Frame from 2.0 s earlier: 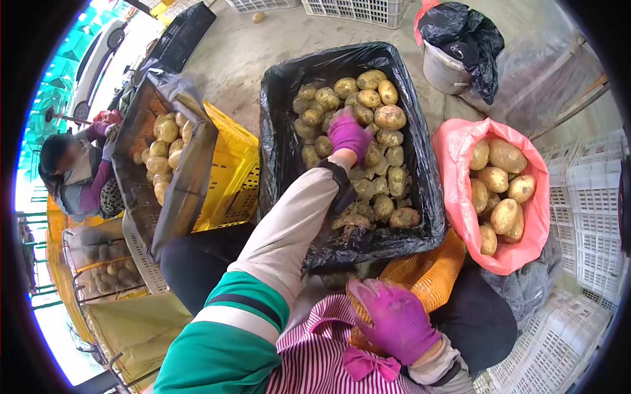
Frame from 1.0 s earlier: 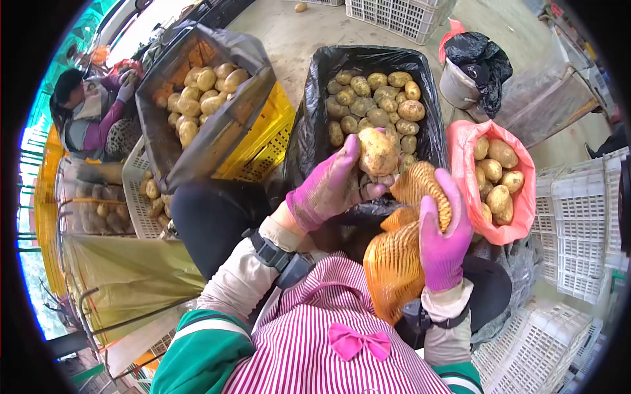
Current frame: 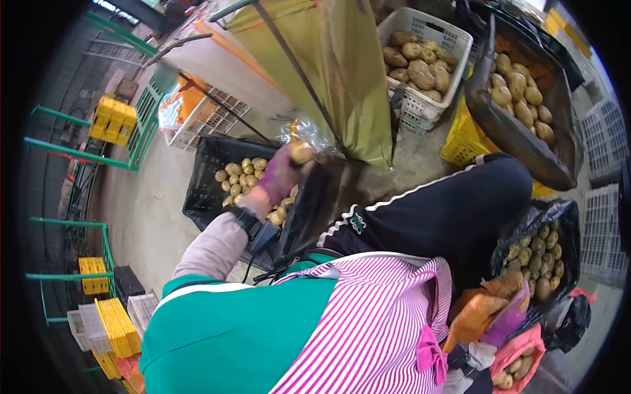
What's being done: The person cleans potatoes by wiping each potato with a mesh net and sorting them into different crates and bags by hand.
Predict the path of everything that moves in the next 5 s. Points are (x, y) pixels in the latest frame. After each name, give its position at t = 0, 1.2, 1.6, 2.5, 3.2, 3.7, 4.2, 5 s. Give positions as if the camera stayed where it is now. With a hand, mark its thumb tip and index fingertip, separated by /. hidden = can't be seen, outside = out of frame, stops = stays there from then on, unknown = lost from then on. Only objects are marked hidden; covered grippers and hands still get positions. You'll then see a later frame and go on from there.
orange mesh net: (478, 307) (525, 352) (524, 357) (481, 343) (489, 346) (486, 343) (482, 336) (482, 334)
smooth oval yellow potato: hidden (557, 284) (564, 289) (508, 322) (523, 321) (530, 310) (525, 309) (518, 309)
left hand: (309, 160)/(306, 152) (550, 291)/(557, 281) (558, 296)/(566, 284) (495, 329)/(524, 321) (512, 332)/(527, 313) (539, 294)/(536, 295) (515, 317)/(523, 311) (508, 315)/(523, 304)
right hand: (524, 294)/(523, 284) (524, 340)/(531, 337) (523, 346)/(531, 343) (521, 322)/(518, 313) (525, 332)/(533, 324) (527, 329)/(533, 322) (531, 315)/(533, 307) (531, 319)/(535, 308)

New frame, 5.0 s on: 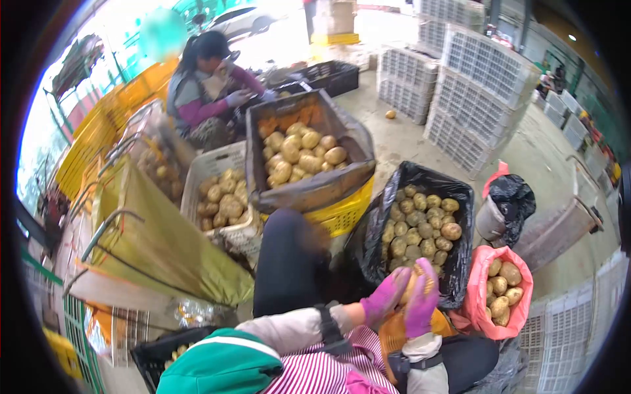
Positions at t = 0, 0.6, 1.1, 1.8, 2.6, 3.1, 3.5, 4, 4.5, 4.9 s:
orange mesh net: (398, 330) (412, 317) (404, 340) (409, 318) (389, 338) (399, 325) (415, 326) (430, 323) (425, 322) (387, 324)
smooth oval yellow potato: (408, 286) (408, 278) (407, 305) hidden hidden hidden hidden hidden hidden hidden
large oblong yellow potato: (450, 205) (450, 205) (450, 205) (450, 205) (450, 205) (450, 205) (450, 205) (452, 205) (442, 201) (386, 234)
left hand: (413, 295)/(417, 275) (403, 270)/(417, 271) (403, 282)/(409, 296) (417, 278)/(425, 284) (389, 282)/(405, 302) (391, 308)/(396, 301) (440, 214)/(435, 205) (452, 213)/(446, 200) (444, 193)/(445, 204) (369, 221)/(397, 230)
right hand: (426, 277)/(424, 267) (449, 269)/(449, 258) (427, 272)/(421, 269) (426, 282)/(440, 269) (378, 306)/(385, 292) (415, 294)/(403, 299) (387, 306)/(398, 298) (398, 301)/(401, 299) (387, 303)/(395, 296) (396, 296)/(410, 286)

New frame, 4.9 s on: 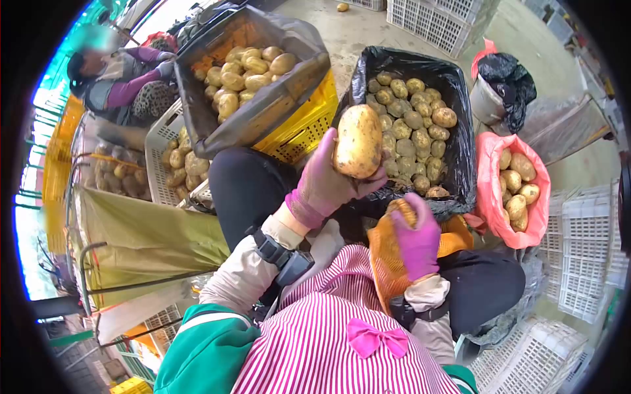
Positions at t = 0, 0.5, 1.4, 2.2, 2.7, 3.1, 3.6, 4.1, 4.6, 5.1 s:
orange mesh net: (390, 251) (348, 258) (366, 278) (383, 281) (390, 265) (379, 281) (407, 274) (409, 264) (382, 281) (395, 264)
large oblong yellow potato: (358, 142) (337, 192) (376, 215) (385, 254) (379, 239) (377, 257) (380, 252) (373, 234) (360, 226) (362, 234)
left hand: (330, 131)/(372, 132) (314, 183)/(353, 179) (384, 217)/(389, 193) (384, 243)/(389, 227) (372, 253)/(376, 225) (378, 273)/(384, 242) (368, 229)/(395, 248) (373, 255)/(375, 221) (344, 210)/(372, 219) (371, 260)/(358, 217)
right hand: (393, 214)/(408, 197) (355, 233)/(386, 193) (380, 206)/(391, 180) (399, 228)/(397, 216) (420, 216)/(416, 204) (398, 222)/(389, 215) (435, 220)/(430, 220) (377, 227)/(383, 228) (378, 248)/(382, 246) (375, 239)/(380, 235)

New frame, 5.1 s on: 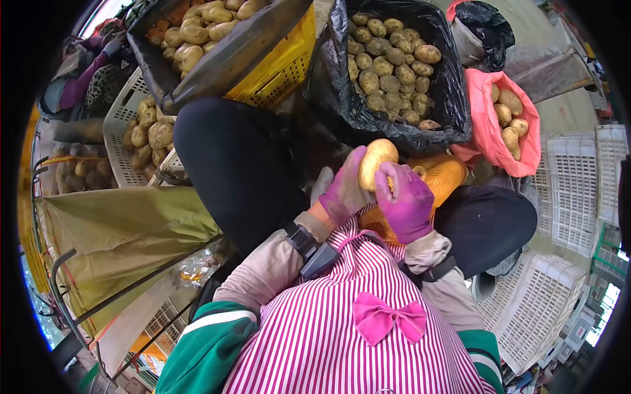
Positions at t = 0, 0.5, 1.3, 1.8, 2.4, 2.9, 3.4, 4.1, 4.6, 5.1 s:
orange mesh net: (419, 192) (421, 204) (471, 192) (491, 152) (492, 145) (465, 190) (407, 168) (406, 199) (404, 179) (439, 187)
large oblong yellow potato: (378, 164) (391, 185) hidden hidden hidden hidden hidden hidden hidden hidden
plump reddish-tan potato: (427, 54) (427, 54) (427, 54) (427, 54) (434, 44) (385, 116) (353, 154) (355, 175) (356, 158) (398, 150)
left hand: (390, 193)/(370, 146) (391, 192)/(395, 156) (401, 57)/(397, 65) (401, 63)/(383, 50) (441, 52)/(435, 43) (358, 89)/(389, 100) (328, 130)/(364, 128) (334, 145)/(376, 156) (344, 132)/(369, 134) (399, 174)/(398, 162)
right hand: (394, 167)/(397, 163) (420, 147)/(422, 145) (436, 166)/(437, 158) (450, 157)/(451, 149) (454, 154)/(454, 143) (440, 152)/(441, 135) (372, 181)/(381, 143) (380, 210)/(389, 159) (403, 178)/(408, 166) (416, 153)/(412, 155)

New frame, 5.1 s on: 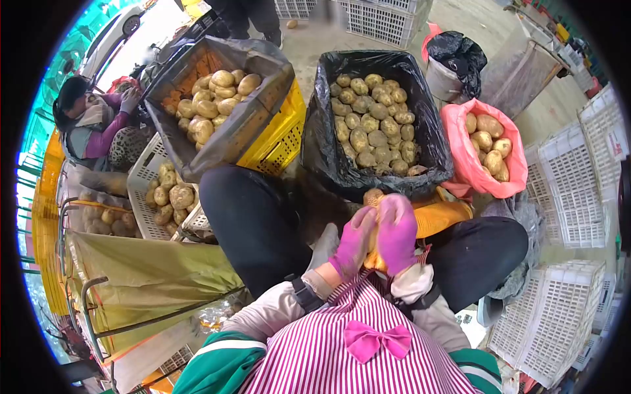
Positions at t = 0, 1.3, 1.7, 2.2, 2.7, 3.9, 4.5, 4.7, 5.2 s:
orange mesh net: (414, 227) (402, 239) (409, 226) (418, 238) (422, 233) (362, 221) (459, 211) (457, 199) (460, 169)
plump reddish-tan potato: (375, 201) (386, 231) (380, 215) (391, 214) (392, 213) (40, 228) hidden hidden hidden
round muddy potato: hidden hidden hidden hidden hidden hidden hidden (386, 134) (379, 112)
left hand: (377, 221)/(379, 211) (391, 226)/(391, 217) (396, 233)/(391, 203) (400, 248)/(378, 192) (382, 195)/(401, 203) (45, 168)/(49, 159) (373, 141)/(368, 148) (380, 127)/(373, 130) (388, 113)/(373, 109)
right hand: (388, 201)/(387, 203) (405, 207)/(398, 206) (400, 219)/(396, 204) (435, 188)/(421, 186) (402, 218)/(410, 193) (346, 182)/(340, 177) (456, 181)/(451, 173) (443, 188)/(440, 175) (436, 180)/(435, 163)

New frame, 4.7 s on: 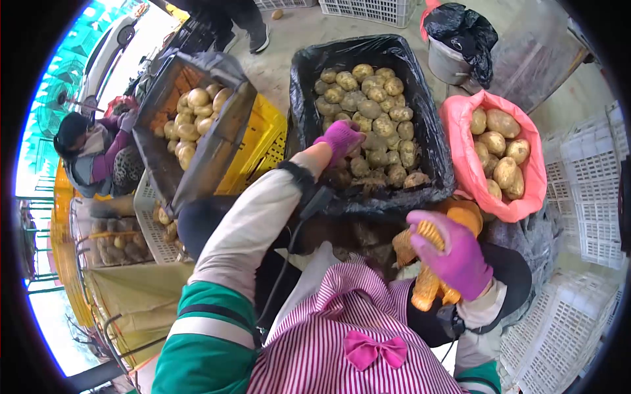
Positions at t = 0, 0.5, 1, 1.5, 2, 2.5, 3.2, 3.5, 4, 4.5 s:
orange mesh net: (434, 256) (447, 210) (396, 258) (333, 295) (332, 296) (340, 296) (349, 292) (349, 290) (377, 274) (396, 259)
round muddy potato: (373, 142) (370, 110) (338, 200) (312, 252) (313, 255) (326, 255) (328, 255) (334, 252) (345, 247) (345, 245)
left hand: (364, 135)/(358, 138) (379, 111)/(363, 106) (332, 228)/(331, 169) (306, 269)/(306, 236) (317, 277)/(303, 238) (328, 274)/(315, 240) (330, 280)/(319, 240) (336, 270)/(327, 242) (348, 268)/(344, 238) (347, 269)/(349, 232)
right hand: (416, 243)/(417, 220) (410, 229)/(414, 202) (385, 234)/(389, 200) (320, 271)/(325, 237) (318, 262)/(321, 238) (322, 265)/(329, 239) (341, 258)/(335, 241) (335, 245)/(338, 233) (374, 223)/(373, 224) (395, 226)/(404, 226)

